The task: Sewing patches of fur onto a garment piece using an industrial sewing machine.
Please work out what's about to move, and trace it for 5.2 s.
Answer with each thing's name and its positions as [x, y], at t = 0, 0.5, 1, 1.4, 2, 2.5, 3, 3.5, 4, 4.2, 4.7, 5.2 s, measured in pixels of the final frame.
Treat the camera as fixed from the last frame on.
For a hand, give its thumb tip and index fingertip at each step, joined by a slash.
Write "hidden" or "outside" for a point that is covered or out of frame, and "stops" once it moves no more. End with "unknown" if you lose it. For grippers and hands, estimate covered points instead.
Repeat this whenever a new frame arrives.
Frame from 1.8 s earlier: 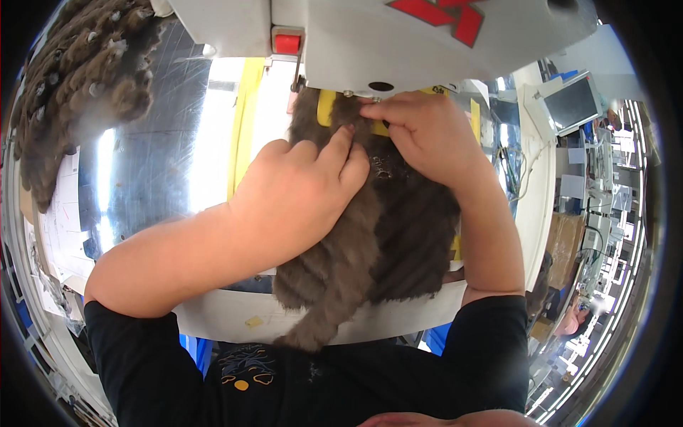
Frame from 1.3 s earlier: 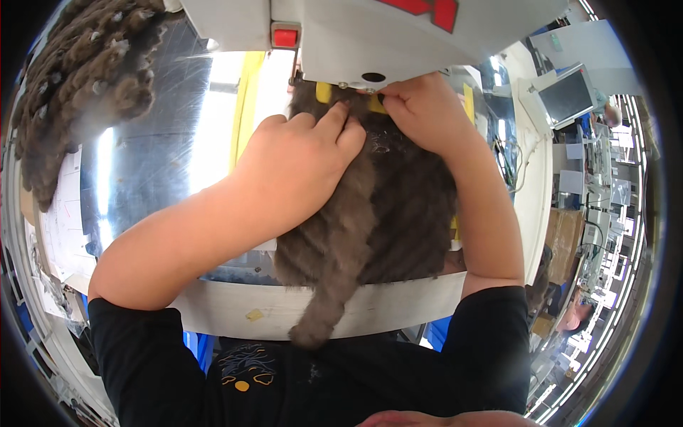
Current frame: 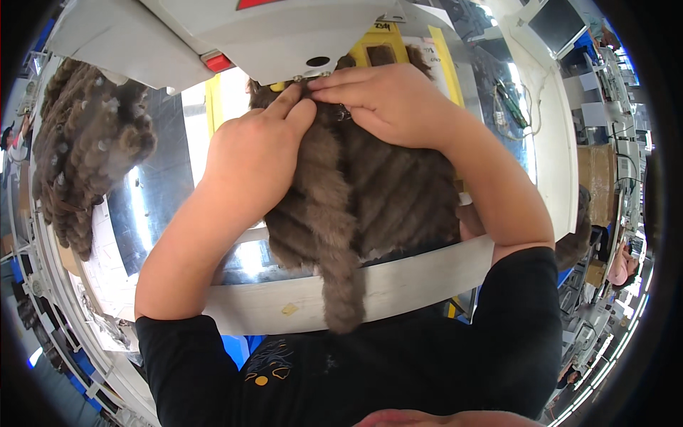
long brown fur strip: [329, 203] [322, 207] [318, 213] [325, 219] [312, 221] [309, 215] [179, 244] [196, 284] [257, 273] [267, 274] [263, 272] [254, 243]
left hand: [284, 134]/[296, 112] [275, 135]/[292, 115] [273, 157]/[293, 133] [274, 169]/[301, 136] [265, 170]/[295, 129] [314, 277]/[329, 259] [158, 340]/[138, 305] [201, 366]/[185, 366] [264, 319]/[242, 290] [285, 310]/[265, 266] [312, 348]/[300, 316] [315, 339]/[291, 303]
right hand: [352, 106]/[321, 98] [343, 111]/[319, 101] [344, 128]/[328, 122] [352, 130]/[346, 129] [341, 133]/[322, 123] [345, 124]/[328, 113] [336, 141]/[320, 129] [271, 288]/[273, 276] [277, 330]/[296, 333] [290, 343]/[312, 345] [324, 373]/[336, 370] [350, 340]/[371, 323]

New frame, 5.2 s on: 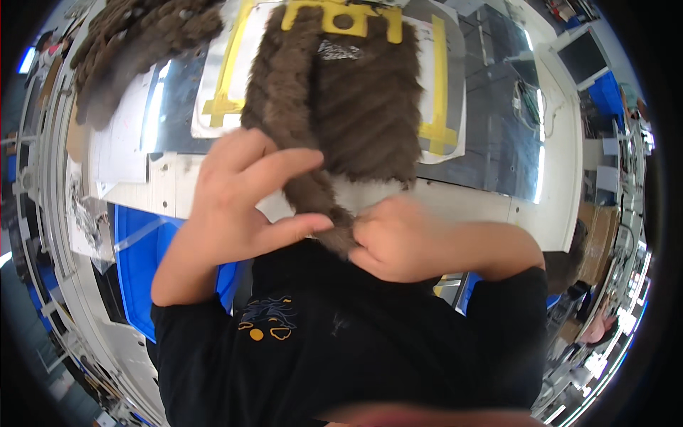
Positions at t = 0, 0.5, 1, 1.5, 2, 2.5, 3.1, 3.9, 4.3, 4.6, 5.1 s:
long brown fur strip: [290, 126] [389, 121] [386, 124] [382, 131] [383, 134] [377, 95] [389, 85] [356, 97] [360, 99] [360, 99] [358, 105]
left hand: [322, 229]/[320, 160] [409, 174]/[405, 131] [390, 175]/[381, 146] [393, 179]/[387, 154] [386, 176]/[375, 163] [392, 128]/[385, 111] [403, 103]/[403, 61] [347, 63]/[367, 48] [351, 56]/[366, 44] [352, 53]/[363, 42] [355, 54]/[359, 47]
right hand: [351, 255]/[375, 247] [471, 192]/[477, 151] [443, 161]/[444, 141] [441, 161]/[441, 131] [439, 149]/[440, 134] [401, 130]/[414, 88] [411, 57]/[411, 56] [375, 36]/[384, 25] [377, 35]/[392, 33] stops

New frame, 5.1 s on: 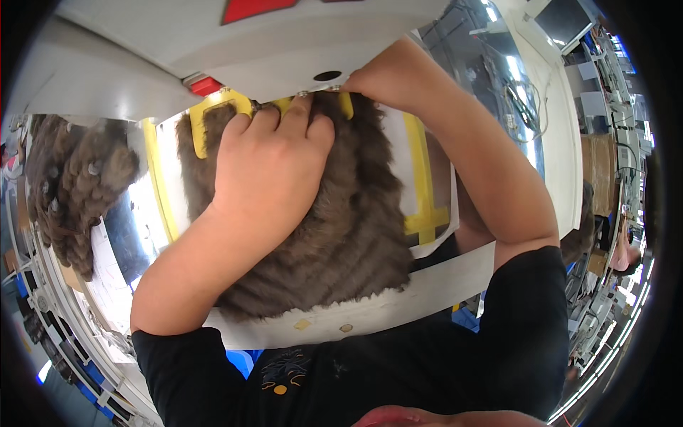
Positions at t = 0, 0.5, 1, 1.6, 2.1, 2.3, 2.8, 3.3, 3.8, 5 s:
long brown fur strip: [329, 208] [332, 209] [341, 214] [343, 212] [340, 212] [340, 214] [341, 212] [345, 206] [360, 205] [372, 180]
left hand: [303, 143]/[306, 130] [297, 144]/[305, 131] [302, 141]/[310, 128] [306, 141]/[312, 126] [305, 143]/[314, 123] [305, 143]/[314, 124] [310, 144]/[314, 128] [314, 143]/[319, 123] [317, 170]/[335, 125] [319, 160]/[332, 108]
right hand: [325, 83]/[343, 75] [326, 87]/[343, 76] [329, 81]/[341, 68] [374, 112]/[336, 102] [362, 116]/[337, 104] [362, 117]/[339, 104] [364, 114]/[346, 107] [374, 107]/[350, 106] [380, 99]/[346, 95] [380, 66]/[365, 55]

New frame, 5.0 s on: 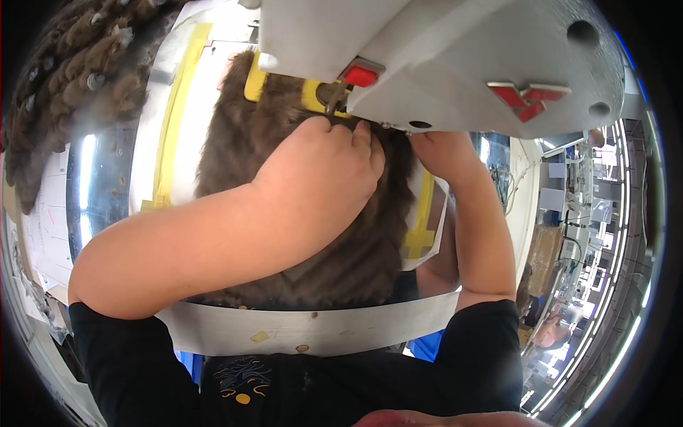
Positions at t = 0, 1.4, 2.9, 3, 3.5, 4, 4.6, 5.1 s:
long brown fur strip: [368, 213] [331, 214] [333, 233] [331, 232] [293, 240] [298, 239] [289, 329] [258, 364]
square brown fur garment panel: [326, 246] [326, 246] [326, 246] [326, 246] [326, 246] [303, 214] [293, 283] [272, 326]
left hand: [334, 180]/[364, 139] [312, 162]/[337, 135] [311, 198]/[341, 165] [310, 197]/[341, 162] [280, 255]/[272, 228] [280, 249]/[289, 227] [259, 345]/[275, 324] [220, 318]/[217, 281]
right hand: [408, 120]/[399, 105] [376, 157]/[359, 138] [374, 174]/[364, 171] [372, 174]/[362, 170] [357, 196]/[340, 173] [324, 255]/[327, 233] [376, 245]/[367, 215] [361, 329]/[353, 309]

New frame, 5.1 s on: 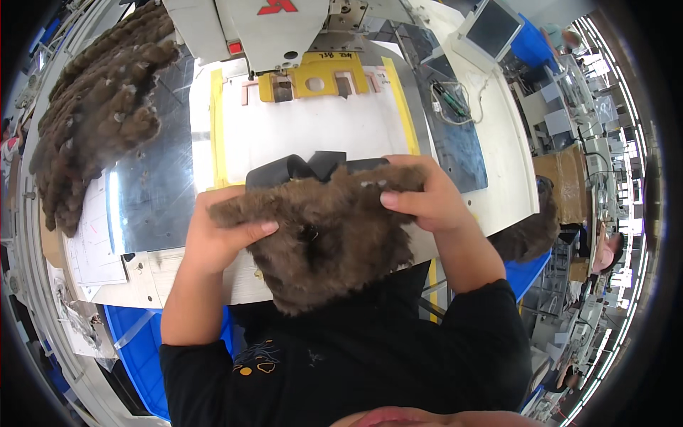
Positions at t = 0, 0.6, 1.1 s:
long brown fur strip: [315, 262] [317, 290] hidden
square brown fur garment panel: [320, 235] [324, 271] [339, 264]
left hand: [276, 226]/[268, 203] [278, 257]/[271, 252] [265, 273]/[247, 255]
right hand: [385, 190]/[372, 176] [394, 227]/[387, 217] [398, 260]/[392, 225]

